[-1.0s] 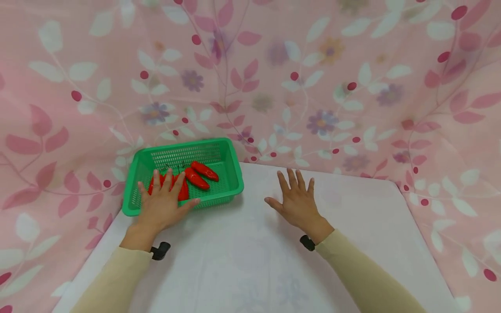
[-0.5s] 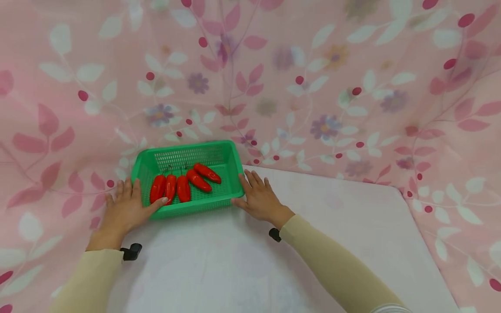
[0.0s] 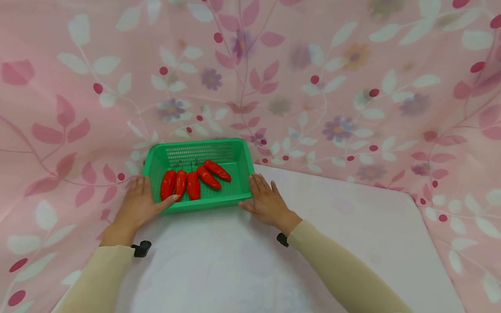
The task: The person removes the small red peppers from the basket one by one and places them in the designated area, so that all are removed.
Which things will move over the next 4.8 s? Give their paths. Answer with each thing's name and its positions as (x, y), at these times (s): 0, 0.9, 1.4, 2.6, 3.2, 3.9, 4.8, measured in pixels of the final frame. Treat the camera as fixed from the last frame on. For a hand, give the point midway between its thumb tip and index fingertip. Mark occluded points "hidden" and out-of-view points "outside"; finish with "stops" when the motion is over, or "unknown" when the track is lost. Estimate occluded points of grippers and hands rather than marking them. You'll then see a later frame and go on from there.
green plastic basket: (200, 175) (222, 178) stops
small red pepper: (218, 170) (236, 174) (235, 174) (235, 175) (235, 175) (235, 175) (229, 179)
small red pepper: (209, 178) (226, 180) (224, 180) (218, 180) stops
small red pepper: (193, 185) (212, 189) stops
left hand: (157, 187) (181, 193) unknown
right hand: (243, 191) (266, 201) (266, 200) (267, 194) (234, 157) (230, 165) (225, 174)

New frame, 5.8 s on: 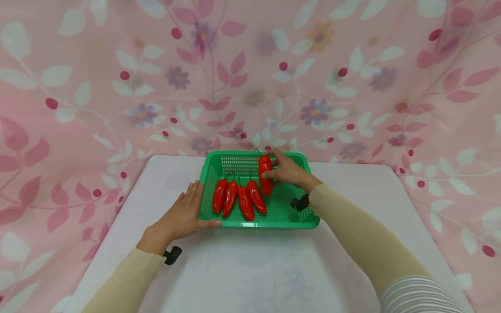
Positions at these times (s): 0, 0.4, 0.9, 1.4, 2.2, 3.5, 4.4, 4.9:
small red pepper: (266, 174) (282, 165) (328, 159) (331, 176) (324, 186) stops
right hand: (261, 165) (279, 153) (323, 147) (327, 167) (321, 176) (324, 181) (327, 177) (323, 168)

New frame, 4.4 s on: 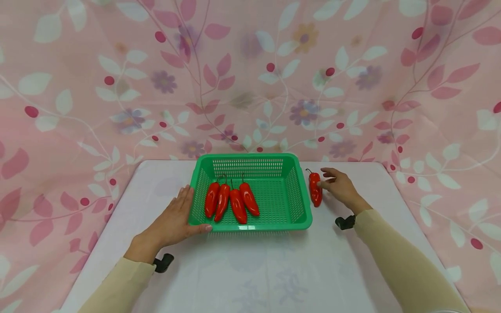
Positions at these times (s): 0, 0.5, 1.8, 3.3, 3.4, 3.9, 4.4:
small red pepper: (250, 199) (250, 199) (250, 199) (250, 197) (250, 196) (251, 187) (258, 177)
right hand: (319, 177) (314, 168) (249, 175) (241, 190) (243, 188) (246, 178) (252, 167)

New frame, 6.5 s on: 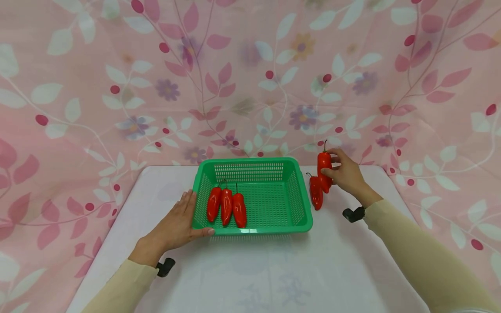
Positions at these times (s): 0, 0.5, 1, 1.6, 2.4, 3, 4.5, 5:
small red pepper: (324, 171) (332, 180) (332, 186) (330, 190) (328, 190) stops
right hand: (323, 162) (331, 171) (331, 178) (330, 183) (328, 183) (329, 182) (256, 171) (239, 188)

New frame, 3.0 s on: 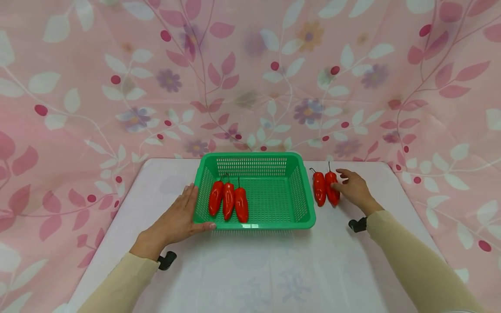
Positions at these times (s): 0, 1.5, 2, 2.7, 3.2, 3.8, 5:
small red pepper: (241, 204) (241, 204) (241, 204) (240, 205) (243, 203) (248, 193) (253, 178)
right hand: (333, 178) (259, 167) (242, 184) (235, 194) (236, 193) (242, 184) (250, 169)

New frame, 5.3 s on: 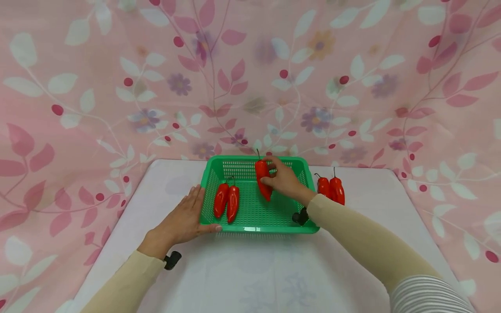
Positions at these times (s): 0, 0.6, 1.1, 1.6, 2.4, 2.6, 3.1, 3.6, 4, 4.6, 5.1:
small red pepper: (264, 179) (275, 175) (290, 172) (305, 170) (336, 173) (343, 176) (354, 186) (353, 192) (352, 195) stops
right hand: (260, 169) (272, 165) (288, 161) (304, 159) (336, 164) (342, 168) (353, 179) (353, 184) (352, 187) stops

